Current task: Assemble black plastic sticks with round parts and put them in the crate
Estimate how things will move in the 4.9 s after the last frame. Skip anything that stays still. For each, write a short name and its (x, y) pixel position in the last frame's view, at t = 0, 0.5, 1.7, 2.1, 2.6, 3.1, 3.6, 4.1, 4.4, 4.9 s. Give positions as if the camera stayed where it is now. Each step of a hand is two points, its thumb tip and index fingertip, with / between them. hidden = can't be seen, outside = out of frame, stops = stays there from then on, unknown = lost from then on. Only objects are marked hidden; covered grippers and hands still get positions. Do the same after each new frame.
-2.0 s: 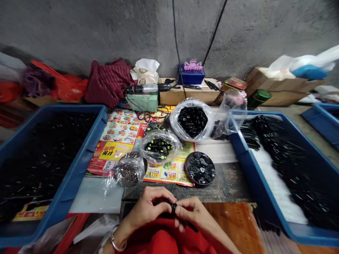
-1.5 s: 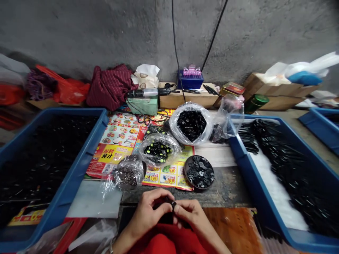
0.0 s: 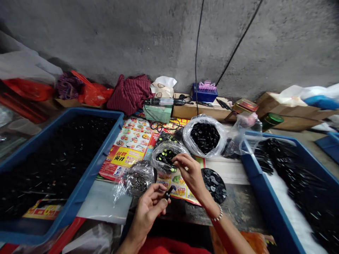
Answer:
black plastic stick assembly: (167, 194) (180, 195) (178, 196) (187, 202) (188, 203) (189, 203) stops
round black cap with green dot: (174, 162) (186, 197) hidden (190, 204) (190, 203) (190, 202) hidden hidden hidden hidden
left hand: (169, 199)/(166, 191) (180, 198)/(178, 193) (178, 198)/(176, 193) (186, 206)/(184, 200) (185, 206)/(186, 202) (187, 207)/(189, 204) stops
right hand: (175, 162)/(171, 163) (188, 198)/(186, 198) (179, 227)/(172, 216) (193, 207)/(188, 197) (192, 208)/(190, 197) (192, 208)/(191, 198) (193, 206)/(187, 203) (195, 202)/(192, 201) (192, 207)/(190, 202) (196, 203)/(190, 201)

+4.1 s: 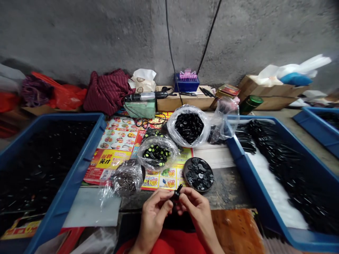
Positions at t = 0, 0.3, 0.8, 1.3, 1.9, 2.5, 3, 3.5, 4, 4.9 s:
black plastic stick assembly: (176, 195) (176, 195) (176, 196) (177, 196) (176, 194) (176, 193) (177, 192) (180, 193) (179, 192) (183, 198)
left hand: (173, 201)/(176, 198) (173, 202)/(175, 198) (174, 202)/(175, 197) (175, 200)/(177, 197) (173, 199)/(175, 194) (175, 198)/(175, 194) (176, 198)/(175, 195) (178, 201)/(176, 197) (178, 200)/(176, 195) (183, 205)/(183, 201)
right hand: (179, 194)/(178, 193) (176, 199)/(176, 195) (180, 194)/(177, 193) (178, 201)/(178, 196) (175, 199)/(172, 195) (179, 192)/(175, 192) (185, 189)/(182, 185) (183, 190)/(179, 188) (185, 187)/(180, 191) (183, 201)/(186, 206)

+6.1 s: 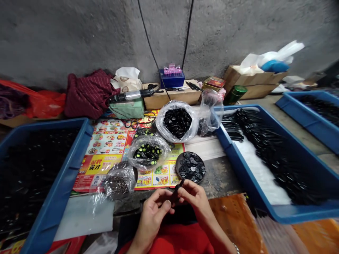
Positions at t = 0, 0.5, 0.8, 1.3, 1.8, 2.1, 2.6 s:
black plastic stick assembly: (175, 195) (177, 196) (175, 197) (173, 195) (174, 199) (173, 201) (180, 207)
left hand: (173, 201)/(172, 196) (171, 206)/(171, 200) (169, 207)/(168, 206) (166, 203)/(167, 203) (164, 206)/(165, 204) (168, 210)/(164, 202) (179, 219)/(170, 206)
right hand: (177, 189)/(179, 192) (172, 200)/(171, 192) (172, 202)/(169, 197) (171, 202)/(168, 204) (171, 206)/(167, 205) (176, 205)/(169, 197) (182, 199)/(173, 193)

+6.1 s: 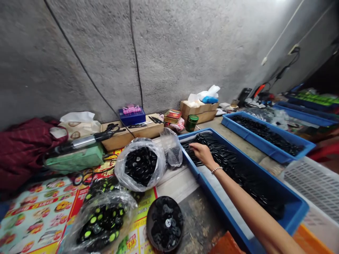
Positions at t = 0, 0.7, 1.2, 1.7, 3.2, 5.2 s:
black plastic stick: (190, 147) outside outside outside outside hidden
black plastic disc: hidden hidden hidden (159, 236) outside hidden
right hand: (191, 146)/(188, 147) outside outside outside outside unknown

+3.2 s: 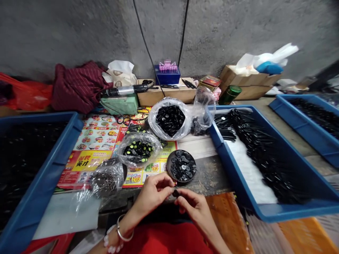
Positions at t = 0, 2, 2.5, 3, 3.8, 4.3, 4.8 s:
black plastic stick: (179, 197) hidden (158, 203) (162, 200) (168, 198) (169, 211) (166, 207)
black plastic stick with round end: hidden outside (60, 222) (158, 210) (165, 197) (163, 205) (163, 203)
left hand: (174, 189)/(174, 189) outside unknown

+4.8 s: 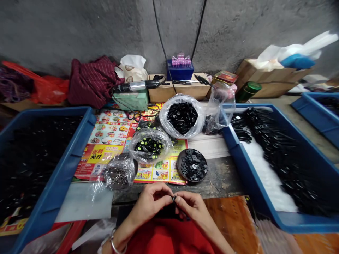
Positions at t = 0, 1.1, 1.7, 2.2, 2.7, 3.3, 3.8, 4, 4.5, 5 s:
black plastic stick: (177, 205) (177, 203) hidden hidden hidden (181, 191) (180, 193) (181, 193) (182, 192) (180, 197)
round black part with short tab: hidden hidden (173, 110) (172, 129) (169, 133) (172, 177) (175, 185) (175, 186) (175, 186) (176, 193)
left hand: (172, 198)/(173, 199) (171, 159)/(174, 159) (170, 112)/(176, 110) (172, 130)/(177, 129) (173, 138)/(176, 136) (176, 175)/(169, 169) (179, 186)/(174, 182) (178, 187)/(174, 184) (179, 189)/(175, 186) (174, 196)/(181, 193)
right hand: (175, 196)/(172, 206) (177, 201)/(175, 212) (182, 203)/(182, 218) (198, 170)/(191, 168) (195, 141)/(191, 142) (182, 188)/(175, 191) (181, 191)/(175, 196) (181, 192)/(176, 195) (182, 192)/(177, 199) (179, 194)/(175, 204)

